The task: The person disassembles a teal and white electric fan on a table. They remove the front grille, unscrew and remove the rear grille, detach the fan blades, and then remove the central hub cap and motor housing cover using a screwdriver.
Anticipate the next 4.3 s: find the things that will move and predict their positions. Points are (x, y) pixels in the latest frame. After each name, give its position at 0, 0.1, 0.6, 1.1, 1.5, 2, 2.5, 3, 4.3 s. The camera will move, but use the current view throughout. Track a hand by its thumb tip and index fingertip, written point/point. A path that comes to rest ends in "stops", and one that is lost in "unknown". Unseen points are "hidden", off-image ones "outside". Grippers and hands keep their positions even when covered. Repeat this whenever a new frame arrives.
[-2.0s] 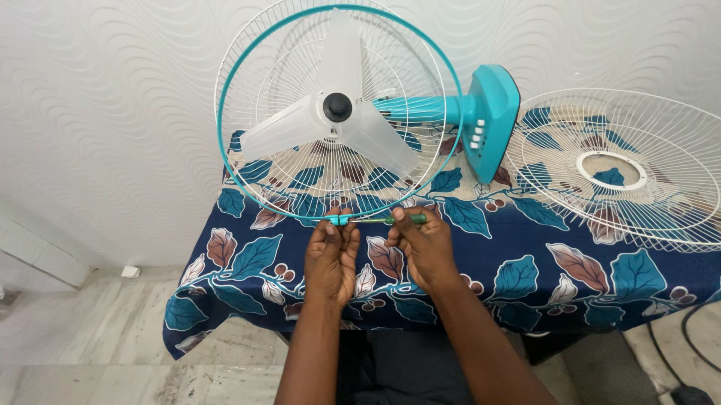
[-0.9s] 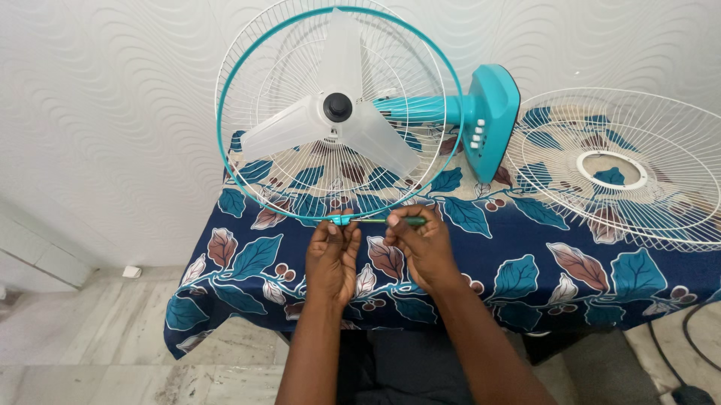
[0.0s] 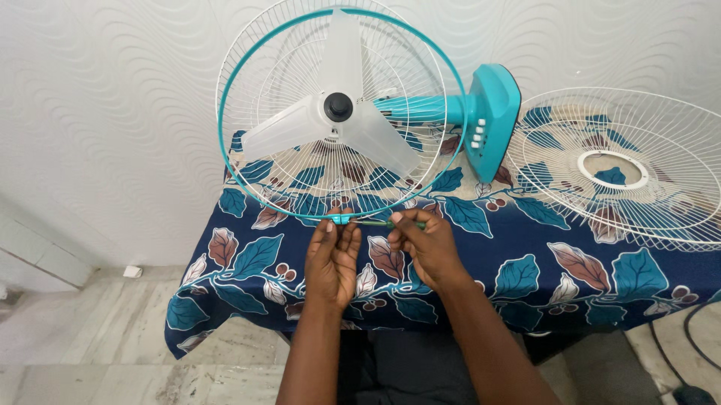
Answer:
teal plastic grille ring: (342, 115) (343, 114) (343, 115) (345, 114) (343, 114) (343, 115) (342, 116) (329, 113) (325, 116)
green screwdriver: (391, 223) (391, 222) (390, 221) (389, 222) (389, 225) (390, 226) (409, 254) (375, 256) (376, 255)
right hand: (397, 217)/(394, 220) (396, 215)/(394, 223) (392, 220)/(392, 216) (389, 221)/(389, 218) (389, 221)/(389, 219) (390, 221)/(389, 219) (397, 221)/(400, 207) (349, 226)/(349, 205) (350, 229)/(349, 209)

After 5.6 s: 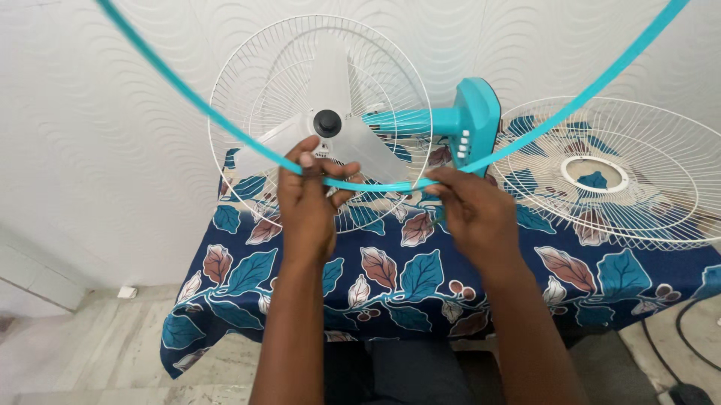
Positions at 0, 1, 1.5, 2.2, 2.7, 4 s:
teal plastic grille ring: (389, 34) (659, 163) (643, 158) (513, 142) stops
green screwdriver: hidden (590, 259) (577, 252) (538, 221) (430, 220) (395, 209)
teal fan body with white rear grille: (372, 123) (372, 123) (372, 123) (372, 123) (372, 123) (355, 125)
left hand: (309, 152)/(317, 139) (520, 189)/(517, 186) (537, 225)/(546, 195) (445, 198)/(450, 187) (327, 199)/(321, 201) (223, 198)/(228, 187)
right hand: (432, 187)/(433, 171) (621, 216)/(620, 223) (596, 212)/(598, 218) (528, 212)/(536, 205) (424, 193)/(433, 190) (458, 132)/(483, 112)

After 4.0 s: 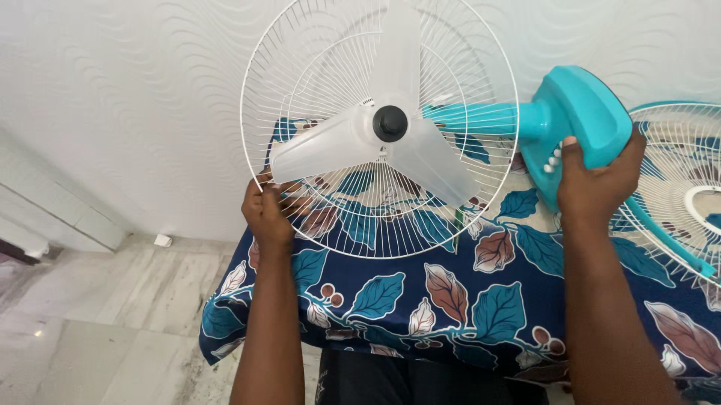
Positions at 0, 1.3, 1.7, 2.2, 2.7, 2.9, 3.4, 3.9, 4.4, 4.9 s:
black hub cap: (390, 123) (390, 123) (393, 139) (394, 132) (395, 126) (397, 129) stops
translucent three-blade propeller: (390, 126) (390, 126) (393, 140) stops
left hand: (272, 186)/(278, 173) (391, 141)/(379, 122) (401, 150)/(387, 122) (410, 128)/(388, 130) (409, 118)/(384, 145) (415, 132)/(380, 134) (413, 122)/(378, 138) (418, 135)/(374, 141) (412, 132)/(382, 135) (417, 148)/(386, 115)
right hand: (569, 143)/(615, 123) (388, 154)/(403, 112) (394, 161)/(413, 129) (405, 190)/(425, 133) (407, 190)/(425, 138) (413, 184)/(423, 136) (402, 185)/(436, 139) (403, 190)/(432, 142) (428, 180)/(421, 139) (431, 175)/(422, 137)

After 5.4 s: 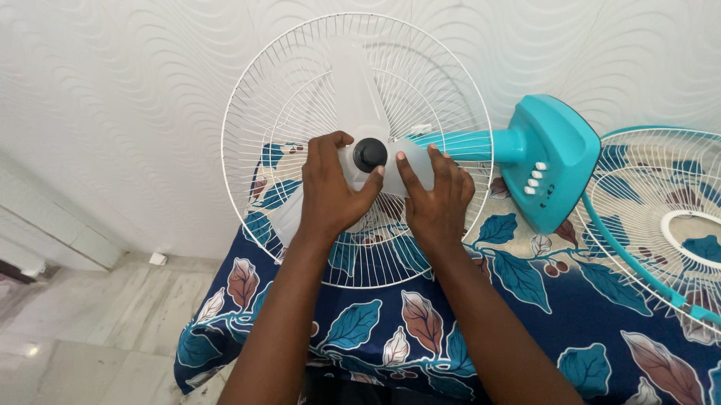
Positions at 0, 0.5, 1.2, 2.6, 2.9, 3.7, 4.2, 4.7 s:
left hand: (378, 175)/(346, 140) (395, 188)/(363, 136) (389, 188)/(351, 131) (387, 186)/(348, 134) (386, 188)/(351, 129) (387, 187)/(352, 133) (384, 188)/(363, 129) (384, 187)/(348, 128)

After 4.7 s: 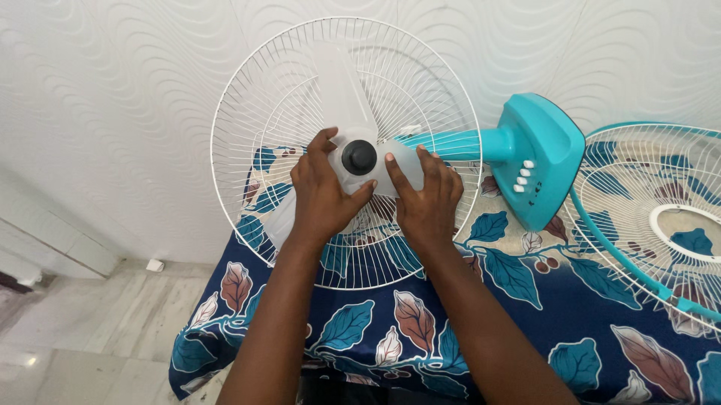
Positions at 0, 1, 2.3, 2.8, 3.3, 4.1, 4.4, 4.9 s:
black hub cap: (358, 156) (341, 181) (358, 219) (428, 223) (505, 228) hidden hidden (677, 264)
left hand: (374, 188)/(336, 130) (369, 188)/(336, 162) (378, 213)/(364, 207) (396, 207)/(396, 207) (509, 236)/(503, 211) (548, 284)/(549, 274) (550, 269)/(550, 263) (366, 200)/(358, 200)
right hand: (405, 190)/(388, 159) (388, 200)/(398, 158) (376, 211)/(394, 167) (411, 215)/(415, 193) (517, 238)/(520, 225) (643, 260)/(652, 266) (640, 229)/(655, 230) (419, 219)/(440, 186)

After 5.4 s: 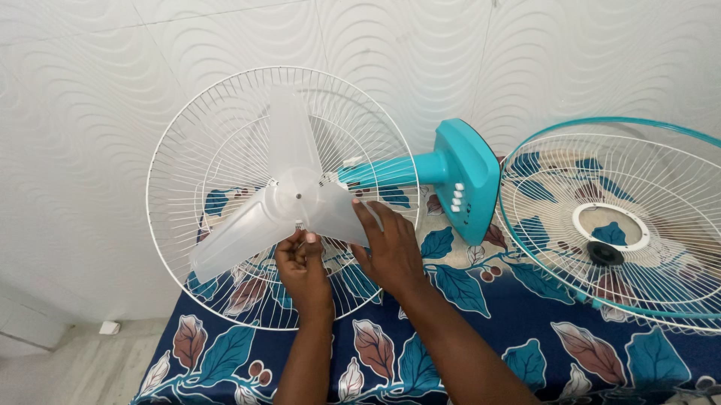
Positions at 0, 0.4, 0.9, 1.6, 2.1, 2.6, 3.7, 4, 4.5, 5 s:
translucent three-blade propeller: (299, 196) (298, 197) (301, 194) (301, 194) (300, 196) (301, 194) (412, 181) (494, 169) (604, 196) (610, 219)
left hand: (311, 236)/(303, 235) (302, 219)/(291, 209) (301, 191)/(290, 187) (302, 190)/(298, 188) (309, 208)/(301, 199) (311, 206)/(294, 197) (404, 208)/(398, 184) (451, 234)/(447, 216) (490, 283)/(487, 286) (484, 277)/(484, 282)
right hand: (354, 246)/(357, 199) (353, 245)/(369, 197) (354, 247)/(369, 198) (354, 247)/(369, 200) (354, 246)/(371, 198) (355, 246)/(372, 200) (433, 221)/(429, 206) (494, 215)/(493, 209) (576, 232)/(587, 222) (570, 222)/(581, 217)

